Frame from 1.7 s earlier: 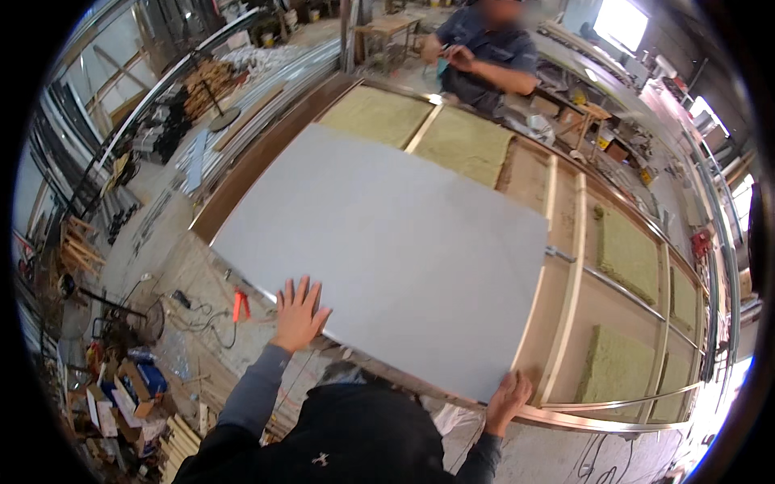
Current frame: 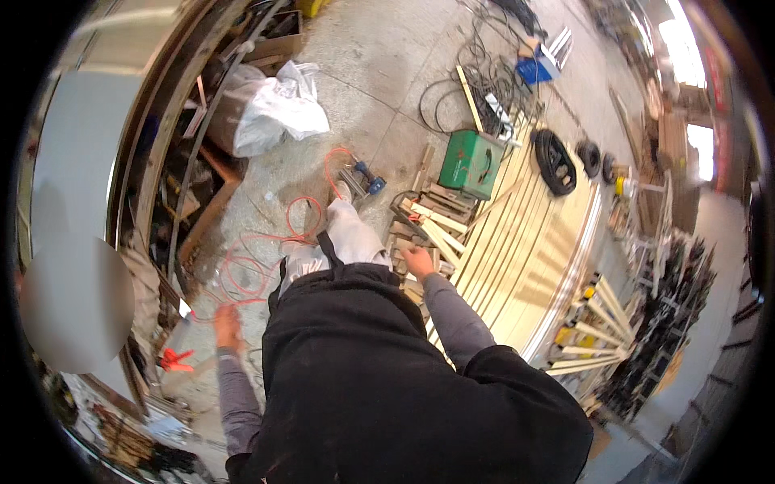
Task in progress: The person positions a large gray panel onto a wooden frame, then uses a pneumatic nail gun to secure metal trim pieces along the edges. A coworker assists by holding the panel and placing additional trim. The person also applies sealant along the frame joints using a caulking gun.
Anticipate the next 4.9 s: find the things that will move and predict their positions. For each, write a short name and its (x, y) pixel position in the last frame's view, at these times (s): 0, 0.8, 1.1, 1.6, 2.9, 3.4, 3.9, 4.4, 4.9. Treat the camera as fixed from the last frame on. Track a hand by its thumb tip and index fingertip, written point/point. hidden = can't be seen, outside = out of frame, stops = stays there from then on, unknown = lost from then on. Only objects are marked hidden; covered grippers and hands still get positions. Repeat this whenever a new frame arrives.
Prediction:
blue pneumatic nail gun: (362, 180) (362, 180) (365, 213) (377, 196) (335, 136) (321, 73) outside (270, 21) (292, 38)
orange air hose: (285, 236) (293, 234) (287, 243) (243, 268) (231, 271) (157, 371) hidden hidden hidden
left hand: (231, 315)/(232, 313) (291, 323)/(286, 329) (271, 319)/(267, 324) (245, 363)/(244, 361) (314, 181)/(293, 164) (133, 184)/(134, 156) (43, 240)/(36, 246) stops
right hand: (403, 249)/(408, 253) (317, 189)/(324, 192) (352, 199)/(353, 210) (344, 201)/(341, 208) (405, 212)/(404, 177) (301, 94)/(295, 103) unknown

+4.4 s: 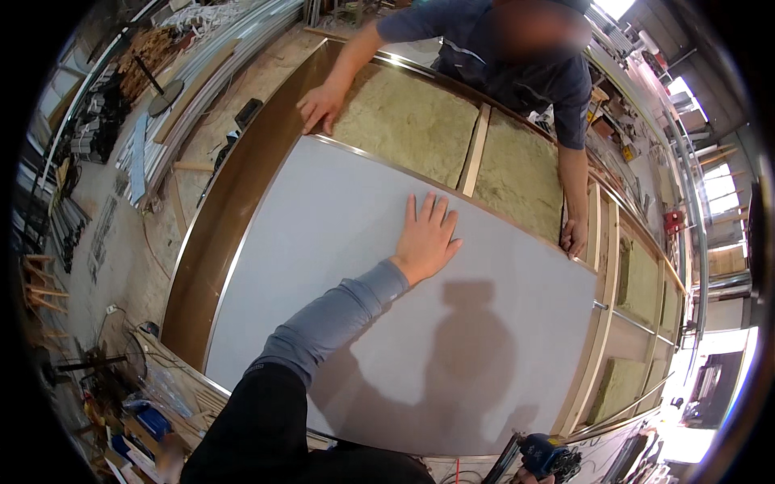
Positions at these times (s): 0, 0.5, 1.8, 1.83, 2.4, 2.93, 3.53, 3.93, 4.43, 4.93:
blue pneumatic nail gun: (541, 460) (527, 468) (546, 450) (546, 450) (558, 409) (510, 220) (504, 218) (505, 221) (550, 308) outside
orange air hose: hidden hidden hidden hidden (472, 456) (516, 369) (523, 353) (519, 356) (536, 457) outside
left hand: (458, 241)/(453, 211) (460, 229)/(454, 202) (456, 210)/(447, 183) (457, 211)/(447, 183) (450, 211)/(443, 183) (450, 212)/(443, 187) (450, 213)/(443, 187) (450, 212)/(443, 186) (434, 219)/(426, 183) (409, 412)/(432, 392)
right hand: (525, 472)/(523, 469) (511, 474)/(509, 475) (529, 458)/(525, 460) (529, 457)/(526, 458) (547, 402)/(547, 395) (502, 202)/(509, 220) (488, 201)/(499, 217) (491, 204)/(500, 219) (573, 311)/(559, 309) outside

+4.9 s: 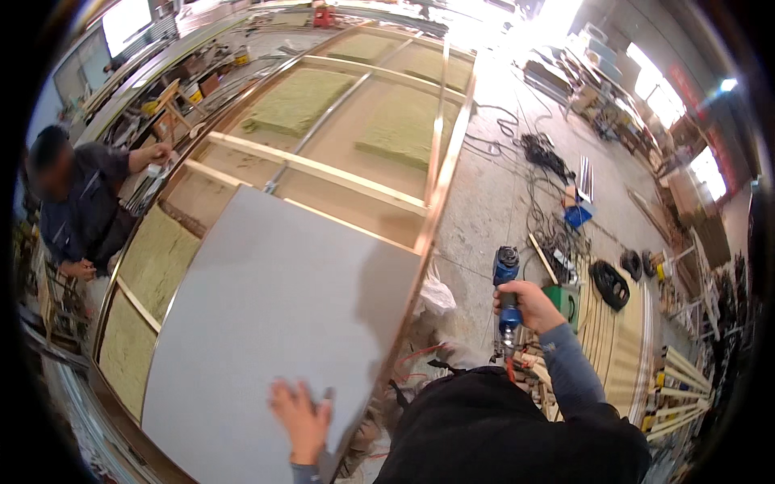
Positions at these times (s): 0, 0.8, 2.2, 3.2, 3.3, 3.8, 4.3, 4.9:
blue pneumatic nail gun: (506, 288) (468, 289) hidden hidden hidden hidden hidden hidden
orange air hose: (510, 369) (487, 340) outside hidden hidden hidden hidden hidden
orange and clear caulking gun: hidden (408, 471) outside (136, 221) (145, 210) (133, 199) (135, 197) (168, 215)
left hand: (319, 403)/(300, 382) (456, 327)/(457, 324) outside (124, 268)/(133, 257) (119, 256)/(125, 244) (114, 246)/(119, 236) (115, 247)/(118, 239) (135, 272)/(137, 261)
right hand: (502, 285)/(497, 290) (502, 289)/(493, 297) outside (141, 206)/(148, 218) (136, 204)/(145, 215) (117, 189)/(129, 203) (120, 180)/(136, 196) (149, 192)/(166, 206)

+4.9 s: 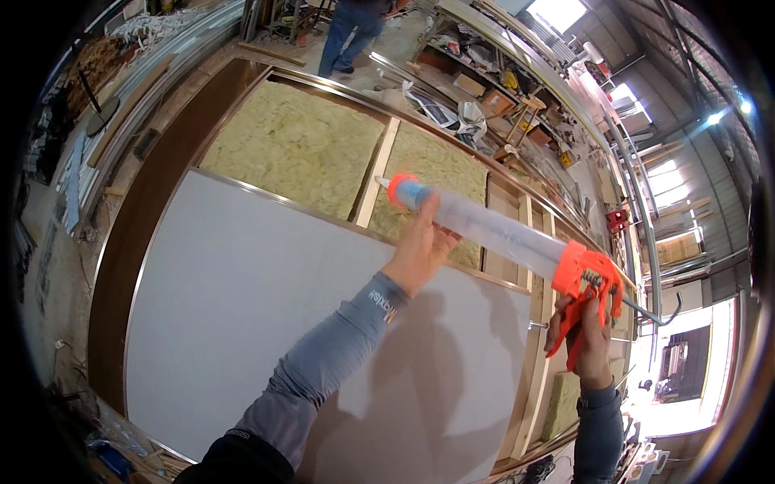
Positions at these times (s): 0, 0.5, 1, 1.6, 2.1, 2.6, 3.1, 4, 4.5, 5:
orange and clear caulking gun: (509, 238) (503, 308) (483, 182) (375, 53) (398, 39) (486, 85) (542, 137) (594, 210) (597, 230) (547, 399)
left hand: (433, 194)/(446, 193) (424, 257)/(444, 258) (402, 140)/(420, 146) (313, 49)/(327, 51) (332, 45)/(347, 46) (423, 78)/(434, 83) (486, 118)/(492, 124) (558, 182)/(563, 188) (561, 194)/(564, 200) (553, 365)/(551, 361)
right hand: (596, 299)/(564, 301) (612, 384)/(563, 364) (569, 264)/(535, 251) (435, 58)/(414, 76) (461, 29)/(442, 56) (559, 89)/(540, 116) (607, 158)/(588, 174) (640, 238)/(624, 250) (647, 262)/(616, 258) (584, 478)/(566, 472)

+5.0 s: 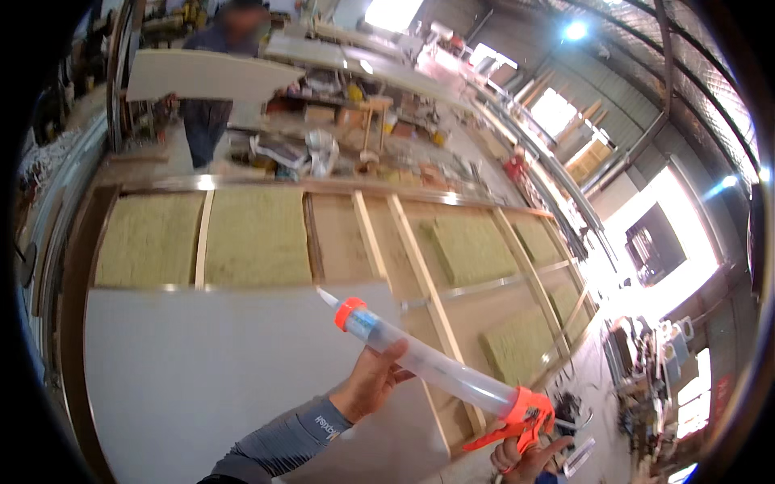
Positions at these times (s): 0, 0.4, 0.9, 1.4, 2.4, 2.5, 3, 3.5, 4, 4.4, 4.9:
orange and clear caulking gun: (442, 369) (401, 483) outside outside outside outside outside stops
left hand: (402, 337)/(409, 333) outside unknown
right hand: (544, 430)/(516, 432) outside unknown

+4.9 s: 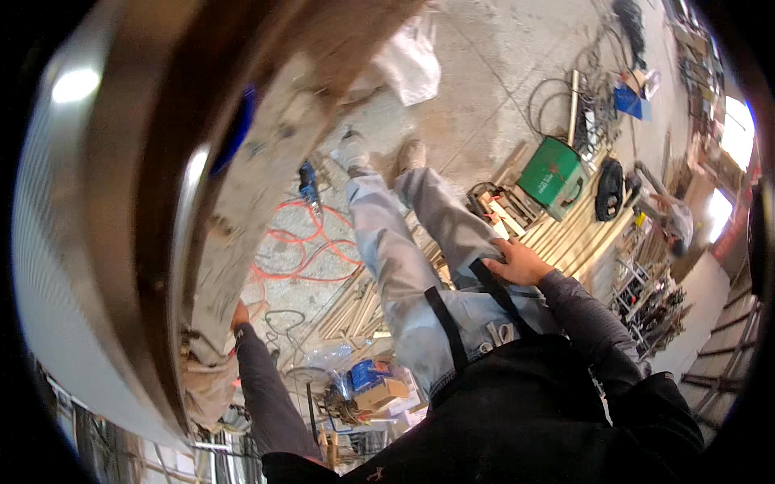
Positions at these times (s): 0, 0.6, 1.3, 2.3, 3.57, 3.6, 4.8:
long metal trim strip: hidden hidden (259, 302) (292, 290) outside outside hidden
left hand: (221, 311)/(220, 303) (234, 307)/(232, 300) (229, 316)/(226, 310) (340, 387)/(340, 384) unknown
right hand: (486, 262)/(493, 247) (495, 263)/(495, 238) (500, 260)/(500, 238) (503, 239)/(501, 211) (658, 90)/(653, 81) (663, 60)/(655, 58) unknown

